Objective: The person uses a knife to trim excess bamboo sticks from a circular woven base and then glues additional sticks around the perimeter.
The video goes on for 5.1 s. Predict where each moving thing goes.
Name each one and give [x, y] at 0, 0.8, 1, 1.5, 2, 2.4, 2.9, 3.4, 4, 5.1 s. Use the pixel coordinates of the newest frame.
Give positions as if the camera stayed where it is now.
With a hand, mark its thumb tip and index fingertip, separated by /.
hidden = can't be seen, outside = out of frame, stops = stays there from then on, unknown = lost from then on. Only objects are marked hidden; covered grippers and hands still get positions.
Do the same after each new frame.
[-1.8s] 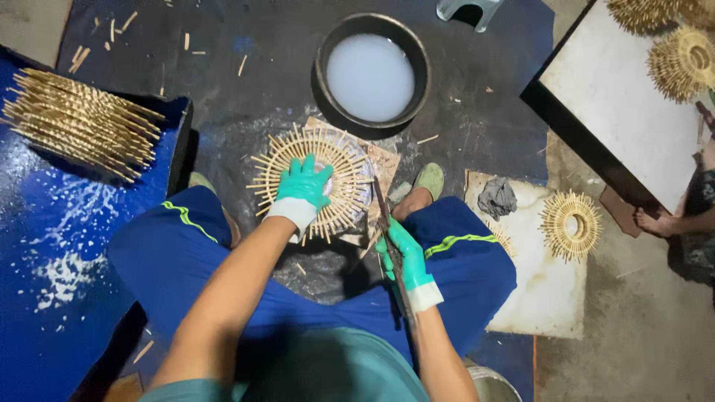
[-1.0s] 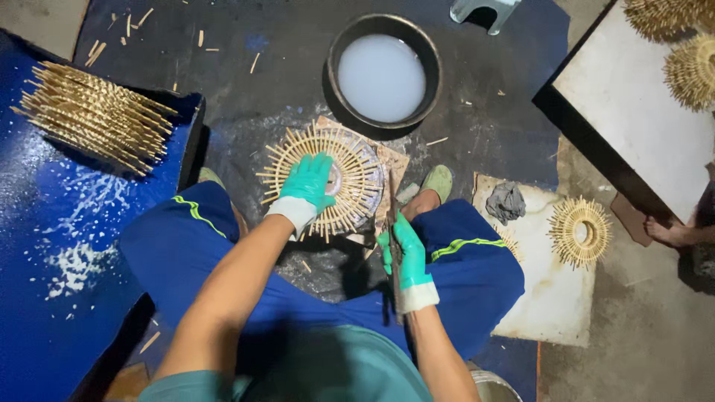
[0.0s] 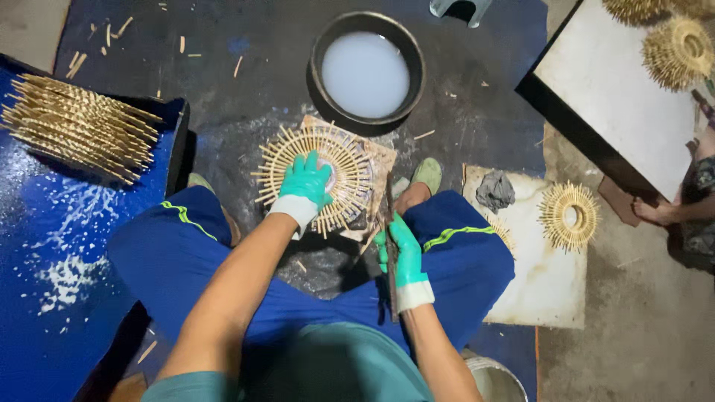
right hand: [397, 229]/[391, 216] [392, 228]/[383, 218] [391, 228]/[382, 217] [398, 229]/[393, 215] [390, 225]/[379, 214] [394, 228]/[386, 215] [393, 226]/[378, 240] [389, 230]/[379, 217] [391, 230]/[382, 219] [386, 230]/[376, 217]

